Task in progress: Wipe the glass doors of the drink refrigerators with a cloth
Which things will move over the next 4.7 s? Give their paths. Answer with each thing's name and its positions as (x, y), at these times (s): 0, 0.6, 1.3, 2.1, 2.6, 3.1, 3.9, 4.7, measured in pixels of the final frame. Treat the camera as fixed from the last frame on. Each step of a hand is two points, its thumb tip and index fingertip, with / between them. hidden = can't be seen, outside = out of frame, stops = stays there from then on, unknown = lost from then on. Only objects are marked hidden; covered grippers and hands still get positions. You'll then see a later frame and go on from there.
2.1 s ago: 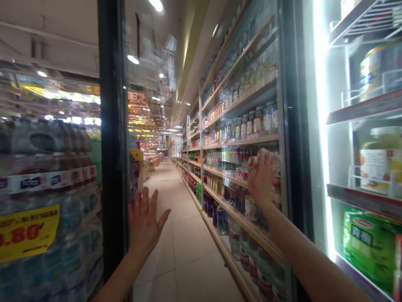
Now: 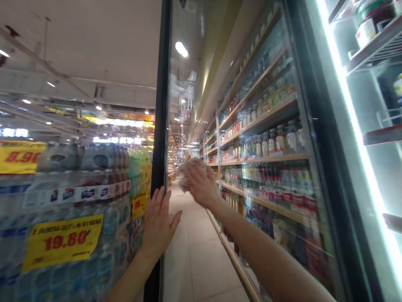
pale wiping cloth: (192, 173) (224, 160) (288, 146) (266, 138) (283, 138) (245, 139) (220, 153) (192, 154)
left hand: (179, 209)/(171, 190) (197, 177)/(186, 162) (196, 179)/(186, 164) (197, 168)/(189, 152) (198, 168)/(189, 153) (197, 170)/(189, 154) (238, 160)/(237, 147) (206, 154)/(198, 141)
right hand: (188, 185)/(183, 172) (221, 172)/(216, 160) (276, 152)/(278, 140) (257, 144)/(260, 131) (273, 140)/(279, 129) (237, 149)/(237, 136) (254, 163)/(254, 149) (255, 164)/(259, 150)

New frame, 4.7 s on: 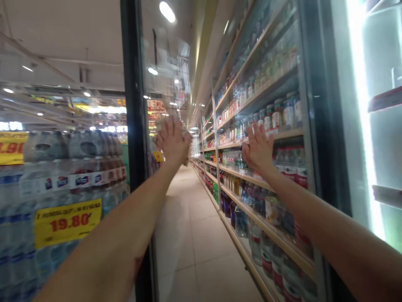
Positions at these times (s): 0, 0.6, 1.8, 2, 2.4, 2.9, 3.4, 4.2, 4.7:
pale wiping cloth: (171, 134) (158, 136) (208, 155) (200, 154) (209, 200) (193, 216) (203, 202) (192, 202) (221, 200)
left hand: (188, 134)/(179, 119) (182, 137)/(168, 123) (224, 173)/(226, 154) (213, 167)/(216, 149) (214, 217)/(225, 203) (195, 236)/(208, 225) (208, 218)/(220, 205) (202, 218)/(210, 203) (226, 219)/(237, 207)
right hand: (243, 142)/(247, 127) (244, 143)/(247, 126) (244, 143)/(249, 127) (245, 145)/(247, 129) (244, 154)/(244, 136) (244, 162)/(243, 146) (245, 166)/(244, 149) (246, 169)/(245, 151) (249, 175)/(246, 159)

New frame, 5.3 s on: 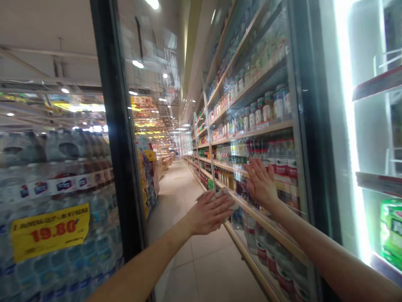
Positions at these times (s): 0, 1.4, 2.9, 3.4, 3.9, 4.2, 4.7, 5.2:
pale wiping cloth: (218, 200) (263, 203) (269, 195) (264, 202) (270, 210) (241, 223) (234, 232) (246, 214)
left hand: (222, 221)/(233, 209) (269, 216)/(279, 207) (214, 210)/(206, 191) (213, 211)/(206, 194) (203, 225)/(201, 209) (194, 233)/(196, 217) (192, 237)/(194, 220) (190, 234)/(191, 218)
right hand: (247, 177)/(244, 163) (296, 209)/(297, 191) (258, 206)/(262, 191) (253, 213)/(256, 198) (259, 222)/(265, 207) (239, 238)/(232, 222) (234, 248)/(223, 234) (246, 229)/(236, 215)

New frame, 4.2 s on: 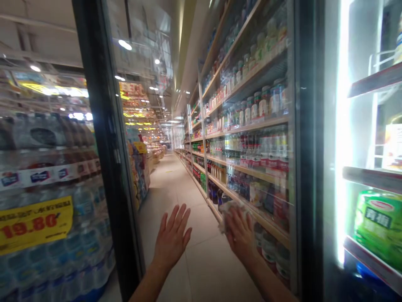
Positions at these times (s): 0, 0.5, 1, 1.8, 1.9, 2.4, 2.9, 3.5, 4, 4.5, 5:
pale wiping cloth: (234, 215) (228, 224) (240, 206) (248, 178) (230, 189) (228, 186) (241, 179) (257, 166) (258, 151) (273, 146) (258, 152)
left hand: (189, 225)/(191, 209) (187, 229)/(188, 212) (184, 226)/(186, 210) (183, 212)/(174, 197) (182, 212)/(174, 197) (182, 212)/(174, 196) (181, 214)/(174, 197) (182, 188)/(170, 170) stops
right hand: (232, 229)/(226, 214) (227, 239)/(217, 225) (239, 221)/(231, 207) (239, 193)/(237, 178) (228, 202)/(220, 190) (226, 200)/(218, 187) (237, 193)/(232, 180) (247, 177)/(245, 161) (247, 163)/(246, 147) (259, 155)/(263, 139) (247, 164)/(247, 147)

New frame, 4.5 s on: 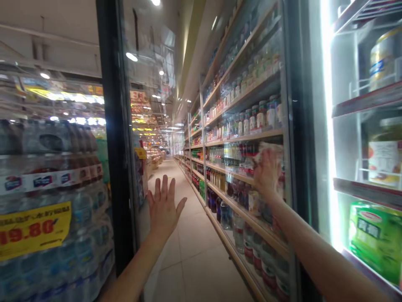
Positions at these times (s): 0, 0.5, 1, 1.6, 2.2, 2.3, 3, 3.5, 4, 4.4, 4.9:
pale wiping cloth: (269, 157) (255, 163) (259, 195) (271, 229) (275, 233) (233, 235) (191, 227) (157, 224) (150, 178) (171, 167) (254, 157)
left hand: (183, 196)/(173, 179) (183, 196)/(174, 180) (186, 209)/(177, 190) (190, 229)/(183, 211) (190, 241)/(185, 223) (188, 243)/(185, 224) (153, 254)/(149, 234) (132, 252)/(126, 232) (134, 226)/(125, 207) (146, 205)/(137, 186) (169, 190)/(156, 173)
right hand: (255, 165)/(260, 150) (245, 173)/(245, 157) (246, 204)/(249, 190) (257, 234)/(266, 221) (260, 239)/(269, 225) (232, 249)/(227, 233) (188, 241)/(178, 230) (150, 244)/(138, 233) (147, 199)/(137, 187) (168, 185)/(160, 171) (237, 168)/(245, 153)

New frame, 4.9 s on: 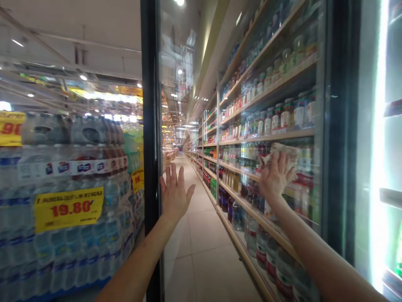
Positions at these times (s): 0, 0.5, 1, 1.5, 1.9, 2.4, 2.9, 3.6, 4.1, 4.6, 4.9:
pale wiping cloth: (281, 159) (285, 160) (307, 164) (310, 161) (270, 175) (259, 181) (270, 167) (289, 149) (296, 142) (299, 141) (231, 153)
right hand: (261, 169)/(271, 153) (269, 170)/(276, 154) (286, 171)/(298, 156) (289, 167)/(302, 153) (258, 187)/(259, 171) (250, 194)/(248, 179) (262, 180)/(260, 164) (274, 155)/(283, 139) (282, 148)/(293, 134) (283, 147)/(294, 133) (228, 168)/(222, 155)

